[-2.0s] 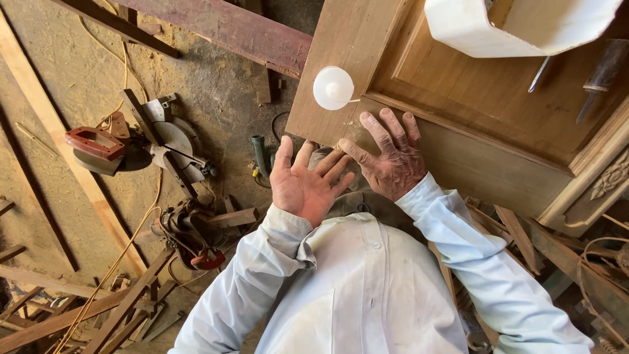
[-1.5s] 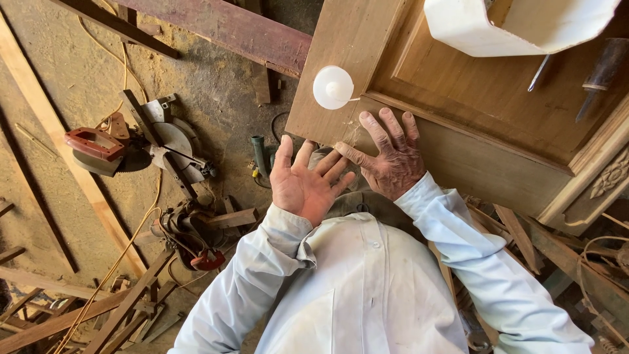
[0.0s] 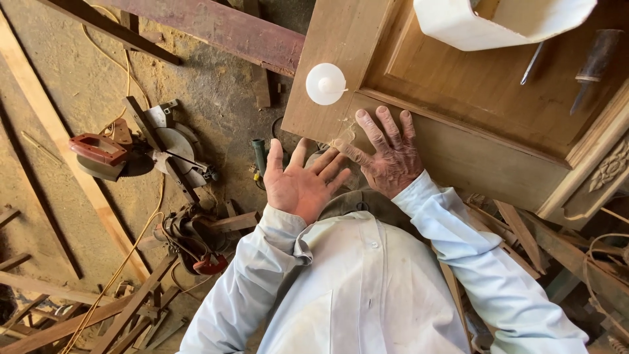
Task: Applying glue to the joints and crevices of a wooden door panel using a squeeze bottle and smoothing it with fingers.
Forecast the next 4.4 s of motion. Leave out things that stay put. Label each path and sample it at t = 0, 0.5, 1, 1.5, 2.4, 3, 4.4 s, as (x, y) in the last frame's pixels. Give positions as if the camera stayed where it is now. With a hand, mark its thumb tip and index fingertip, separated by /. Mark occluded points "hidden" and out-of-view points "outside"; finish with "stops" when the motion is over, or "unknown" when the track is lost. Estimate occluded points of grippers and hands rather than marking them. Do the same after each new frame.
white squeeze glue bottle: (325, 85) (325, 85) (325, 85) (290, 145) (282, 201) (284, 201) (288, 201)
left hand: (273, 140)/(309, 132) (272, 142)/(308, 133) (333, 130)/(285, 71) (307, 160)/(280, 118) (292, 209)/(274, 179) (295, 209)/(279, 177) (298, 210)/(283, 177)
right hand: (359, 152)/(339, 140) (359, 146)/(347, 121) (381, 161)/(389, 127) (395, 163)/(401, 129) stops

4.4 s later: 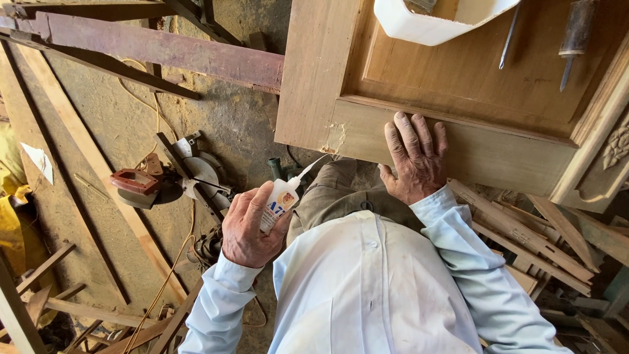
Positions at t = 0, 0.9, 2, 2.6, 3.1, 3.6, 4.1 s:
white squeeze glue bottle: (278, 205) (275, 203) (273, 198) (269, 203) (271, 202) (260, 193) (321, 51)
left hand: (290, 213)/(272, 183) (286, 212)/(268, 182) (284, 207)/(267, 178) (280, 212)/(262, 182) (281, 211)/(264, 182) (267, 205)/(252, 175) (342, 63)/(307, 19)
right hand: (384, 162)/(386, 126) (384, 162)/(386, 126) (384, 162)/(386, 125) (384, 162)/(386, 125) (384, 161)/(386, 125) (381, 169)/(387, 126) (476, 97)/(484, 75)

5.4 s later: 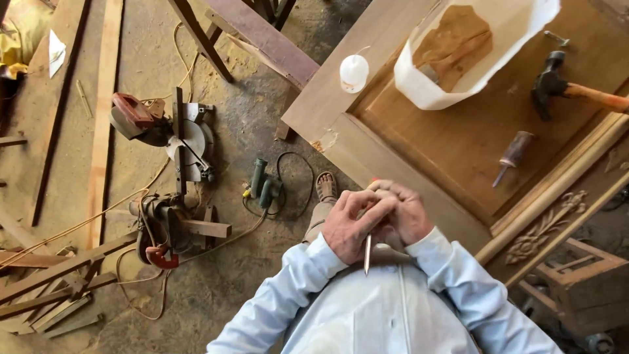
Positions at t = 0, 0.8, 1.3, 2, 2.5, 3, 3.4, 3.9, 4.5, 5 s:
red and yellow handled screwdriver: (371, 224) (293, 132) (298, 148) (306, 149) (288, 145) (308, 146) (309, 148) (331, 168) (474, 192) (487, 126)
left hand: (393, 240)/(394, 200) (312, 135)/(304, 129) (317, 148)/(308, 138) (324, 150)/(319, 139) (307, 145)/(303, 133) (326, 147)/(324, 134) (325, 149)/(324, 138) (351, 167)/(351, 156) (384, 210)/(390, 205) (464, 65)/(477, 67)
right hand: (376, 190)/(368, 191) (377, 199)/(378, 157) (382, 195)/(377, 154) (383, 196)/(377, 154) (383, 196)/(378, 154) (383, 198)/(378, 154) (381, 200)/(379, 155) (376, 199)/(380, 157) (471, 216)/(479, 205) (462, 156)/(491, 137)

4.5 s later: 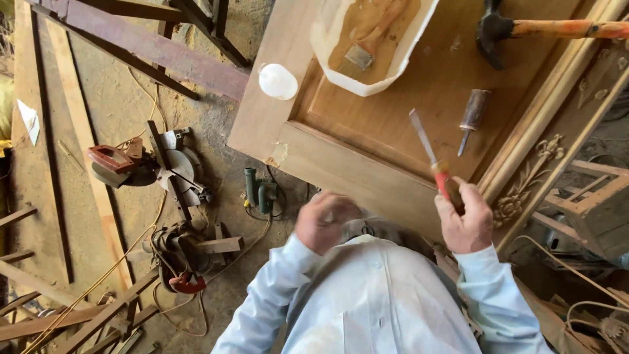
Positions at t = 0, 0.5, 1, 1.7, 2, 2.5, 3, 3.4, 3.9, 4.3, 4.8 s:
red and yellow handled screwdriver: (438, 169) (434, 98) (425, 96) stops
left hand: (352, 211)/(355, 206) (369, 58)/(380, 58) (343, 10)/(336, 3) (381, 141)/(366, 149) (416, 193)/(406, 195) (404, 205)/(417, 199) (367, 220)/(374, 216) (371, 221)/(377, 217) (395, 225)/(401, 222) (389, 219)/(395, 215) (384, 220)/(390, 217)
right hand: (443, 193)/(451, 179) (421, 132)/(444, 106) (462, 249)/(471, 242) (508, 202)/(506, 194) (472, 203)/(469, 194) (430, 243)/(423, 241) (432, 238)/(438, 241) (434, 238)/(440, 240) (426, 241)/(435, 240) (420, 228)/(431, 231) (406, 226)/(418, 226)

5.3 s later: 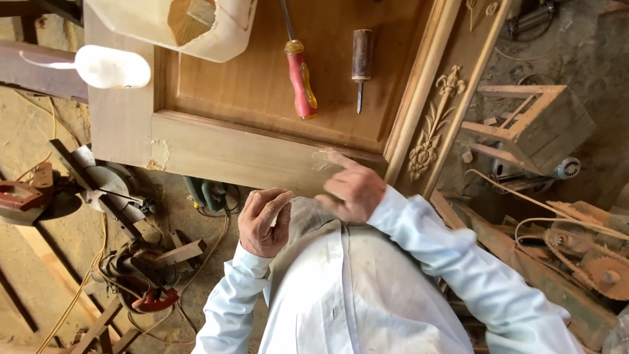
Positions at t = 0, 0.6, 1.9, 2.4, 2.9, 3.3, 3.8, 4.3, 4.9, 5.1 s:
left hand: (286, 203)/(292, 197) (295, 204)/(300, 200) (284, 211)/(291, 204) (222, 198)/(231, 192) outside outside (269, 149)/(269, 151) (264, 146)/(266, 144) (225, 177)/(229, 170) (224, 184)/(229, 178)
right hand: (317, 200)/(333, 199) (349, 199)/(358, 200) (312, 197)/(323, 196) (279, 187)/(289, 186) (296, 185)/(301, 189) (305, 182)/(310, 188) (307, 196)/(317, 196) (282, 197)/(291, 197) (268, 191)/(280, 188) (274, 188)/(285, 185)

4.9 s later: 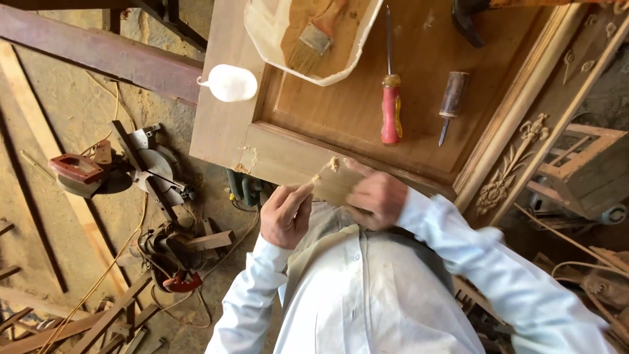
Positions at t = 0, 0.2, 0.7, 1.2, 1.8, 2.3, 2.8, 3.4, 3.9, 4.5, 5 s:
left hand: (309, 193)/(314, 188) (306, 199)/(311, 194) (297, 205)/(302, 200) (287, 206)/(291, 201) (277, 203)/(280, 199) (282, 202)/(285, 198) (277, 200)/(279, 196) (269, 202)/(272, 197) (261, 195)/(265, 190) (254, 195)/(256, 189) (248, 195)/(251, 190)
right hand: (345, 210)/(355, 208) (347, 207)/(356, 204) (316, 199)/(324, 193) (310, 206)/(323, 203) (298, 217)/(313, 213) (335, 201)/(343, 194) (318, 201)/(325, 194) (288, 191)/(297, 185) (267, 197)/(282, 191) (262, 183)/(274, 176) (256, 180)/(270, 176)

